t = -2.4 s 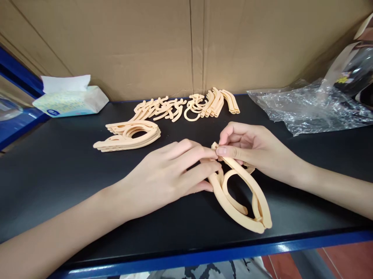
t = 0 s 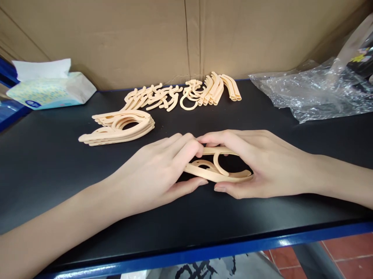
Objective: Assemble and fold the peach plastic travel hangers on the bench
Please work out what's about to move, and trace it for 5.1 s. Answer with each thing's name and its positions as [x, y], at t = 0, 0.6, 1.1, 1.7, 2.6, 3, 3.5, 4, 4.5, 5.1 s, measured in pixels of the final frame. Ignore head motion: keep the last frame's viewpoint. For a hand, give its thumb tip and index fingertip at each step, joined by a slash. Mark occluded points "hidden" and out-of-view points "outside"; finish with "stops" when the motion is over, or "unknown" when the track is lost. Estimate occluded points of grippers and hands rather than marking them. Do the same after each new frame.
peach plastic folding hanger: [218, 164] [218, 160] [220, 160] [225, 174] stops
left hand: [204, 170]/[196, 161] [207, 168]/[196, 156] [202, 164]/[198, 154] [204, 172]/[198, 166] [203, 172]/[198, 169] [204, 174]/[198, 166] [203, 173]/[196, 163] [202, 173]/[198, 166] [201, 173]/[196, 165] [200, 173]/[195, 165]
right hand: [215, 183]/[197, 146] [215, 178]/[198, 145] [215, 171]/[200, 142] [216, 167]/[212, 157] [214, 168]/[216, 159] [215, 169]/[215, 161] [215, 169]/[215, 163] stops

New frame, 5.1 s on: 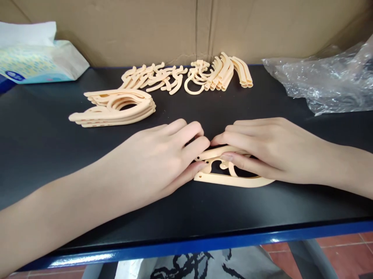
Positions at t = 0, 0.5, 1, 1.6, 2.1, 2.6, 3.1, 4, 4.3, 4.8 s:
left hand: [205, 162]/[199, 153] [206, 161]/[200, 153] [206, 161]/[200, 153] [206, 161]/[199, 153] [203, 161]/[199, 155] [197, 161]/[197, 157] stops

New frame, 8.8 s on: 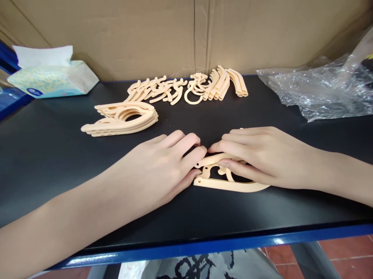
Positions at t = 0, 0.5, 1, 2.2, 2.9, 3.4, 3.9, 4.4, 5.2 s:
left hand: [200, 167]/[198, 158] [199, 166]/[198, 157] [198, 165]/[198, 157] [200, 166]/[199, 159] [199, 166]/[199, 158] [199, 164]/[198, 156] [198, 159]/[196, 147] [197, 161]/[199, 148] [198, 158]/[201, 152]

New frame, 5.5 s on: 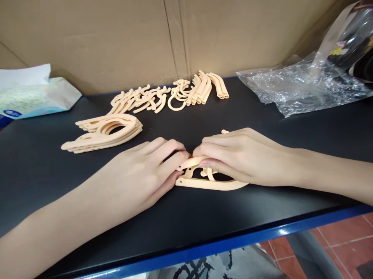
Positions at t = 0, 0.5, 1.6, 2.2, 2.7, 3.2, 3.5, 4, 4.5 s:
left hand: [179, 166]/[186, 163] [181, 169]/[185, 166] [184, 171]/[186, 163] [184, 172]/[185, 164] stops

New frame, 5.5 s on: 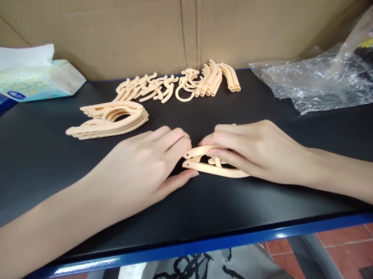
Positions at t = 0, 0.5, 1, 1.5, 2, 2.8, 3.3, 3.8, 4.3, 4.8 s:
left hand: [194, 163]/[186, 155] [193, 162]/[187, 153] [193, 161]/[189, 149] [191, 166]/[191, 152] [194, 165]/[190, 152] [196, 167]/[193, 153] [196, 170]/[194, 151] [190, 166]/[191, 149] [195, 171]/[193, 151] [194, 169]/[190, 152]

